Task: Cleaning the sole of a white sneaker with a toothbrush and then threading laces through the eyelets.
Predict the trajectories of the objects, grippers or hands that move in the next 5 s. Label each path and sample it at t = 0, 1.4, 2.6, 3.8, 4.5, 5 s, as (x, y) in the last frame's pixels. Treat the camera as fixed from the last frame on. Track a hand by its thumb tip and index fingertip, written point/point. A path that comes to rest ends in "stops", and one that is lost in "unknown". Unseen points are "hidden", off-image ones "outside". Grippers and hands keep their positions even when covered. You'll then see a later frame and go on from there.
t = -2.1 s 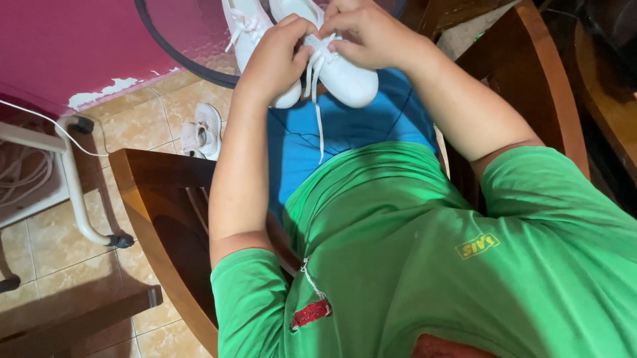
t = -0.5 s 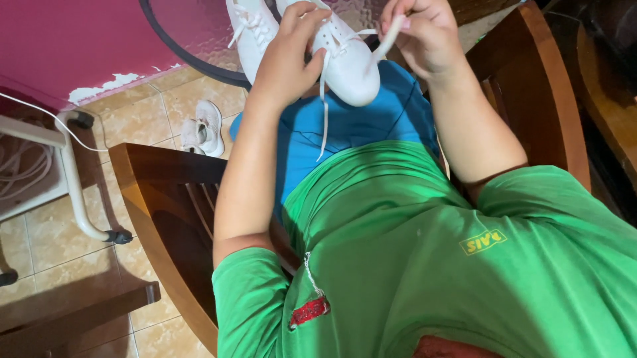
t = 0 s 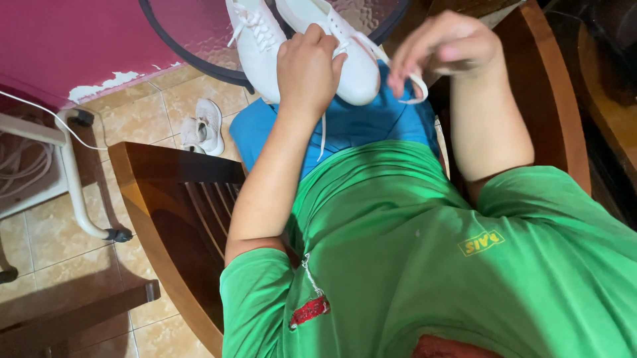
white shoelace: (386, 58) (359, 52) (360, 50) (343, 61) stops
left hand: (343, 56)/(333, 49) (343, 49)/(340, 47) (348, 51)/(353, 32) (326, 67)/(326, 68) (342, 57)/(337, 36) (342, 51)/(348, 38)
right hand: (440, 57)/(408, 78) (362, 33)/(354, 37) (361, 33)/(353, 37) (357, 40)/(364, 35) (355, 44)/(345, 42) (352, 34)/(352, 33)

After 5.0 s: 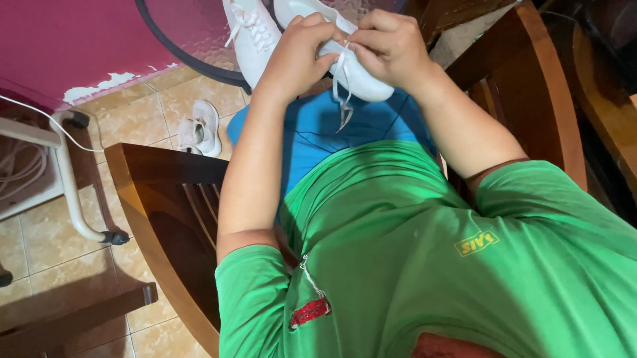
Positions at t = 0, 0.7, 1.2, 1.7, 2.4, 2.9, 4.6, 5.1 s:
white shoelace: (340, 68) (336, 67) (339, 60) (334, 63) (345, 54) (342, 50) (395, 25) (410, 45)
right hand: (349, 40)/(348, 39) (336, 43)/(339, 45) (375, 20)/(361, 2) (346, 35)/(343, 37) (371, 18)/(365, 17) (361, 25)/(355, 27) (394, 6)/(393, 18) unknown

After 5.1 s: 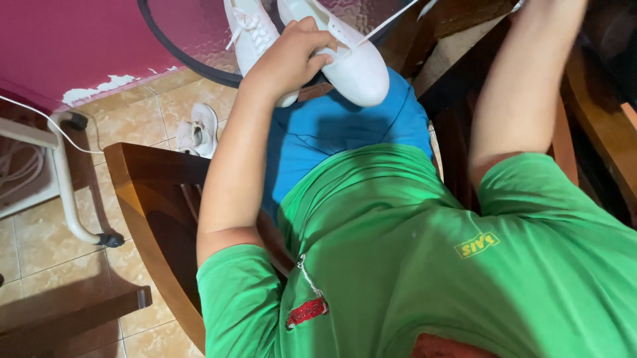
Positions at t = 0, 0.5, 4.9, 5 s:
white sneaker: (344, 55) (337, 57) (315, 41) (315, 41)
white sneaker: (253, 35) (253, 35) (268, 47) (267, 48)
white shoelace: (411, 49) (428, 71) hidden hidden
left hand: (331, 58)/(338, 50) (319, 61)/(324, 55) (266, 55)/(235, 6) (269, 65)/(236, 18)

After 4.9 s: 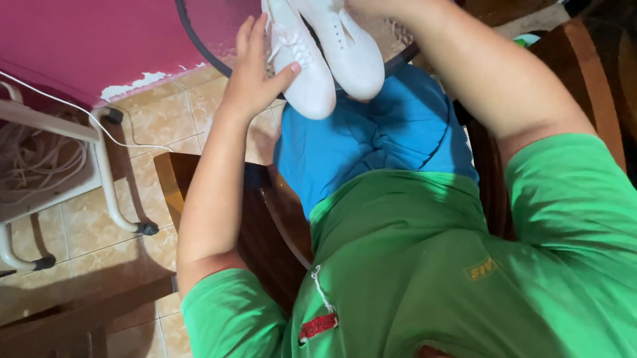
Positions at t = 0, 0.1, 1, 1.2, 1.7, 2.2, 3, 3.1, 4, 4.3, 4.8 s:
white sneaker: (345, 42) (345, 42) (345, 42) (345, 42) (340, 49) (345, 43) (330, 115) stops
white sneaker: (298, 58) (297, 58) (304, 79) (303, 82) (309, 72) (318, 77) (316, 76) (316, 77) (317, 81) stops
white shoelace: (288, 43) (288, 43) (288, 43) (288, 43) (288, 43) (288, 43) (317, 70) (317, 70) (319, 60) (321, 72) (324, 79)
left hand: (296, 65)/(265, 16) (298, 75)/(266, 27) (301, 107)/(280, 71) (311, 119)/(287, 79) (326, 106)/(284, 71) (329, 113)/(293, 74) (326, 117)/(296, 78) (327, 117)/(296, 77) (320, 108)/(300, 70) (320, 106)/(295, 68) (320, 104)/(324, 72)

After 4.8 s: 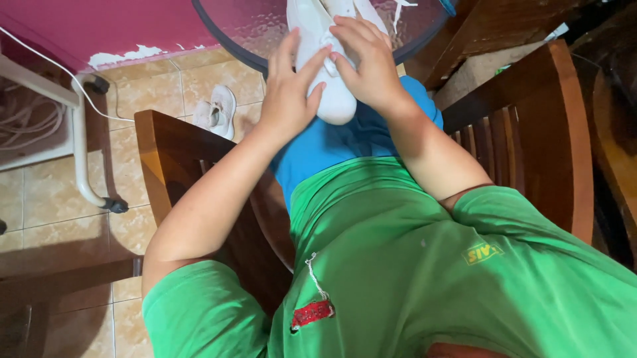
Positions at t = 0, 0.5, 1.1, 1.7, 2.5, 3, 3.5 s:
white sneaker: (324, 60) (328, 62) (330, 65) (333, 67) (337, 66) (340, 63) (335, 66)
white shoelace: (329, 52) (333, 45) (331, 36) (331, 39) (361, 40) (362, 46) (352, 53)
left hand: (321, 82)/(330, 48) (325, 52)/(326, 37) (315, 46)/(316, 49) (314, 54)/(322, 34) (319, 50)/(322, 53) (327, 52)/(329, 56) (306, 62)/(304, 61)
right hand: (333, 53)/(331, 31) (336, 38)/(324, 39) (341, 30)/(338, 33) (345, 38)/(344, 24) (404, 92)/(395, 63) (365, 103)/(352, 95) (372, 106)/(355, 96)

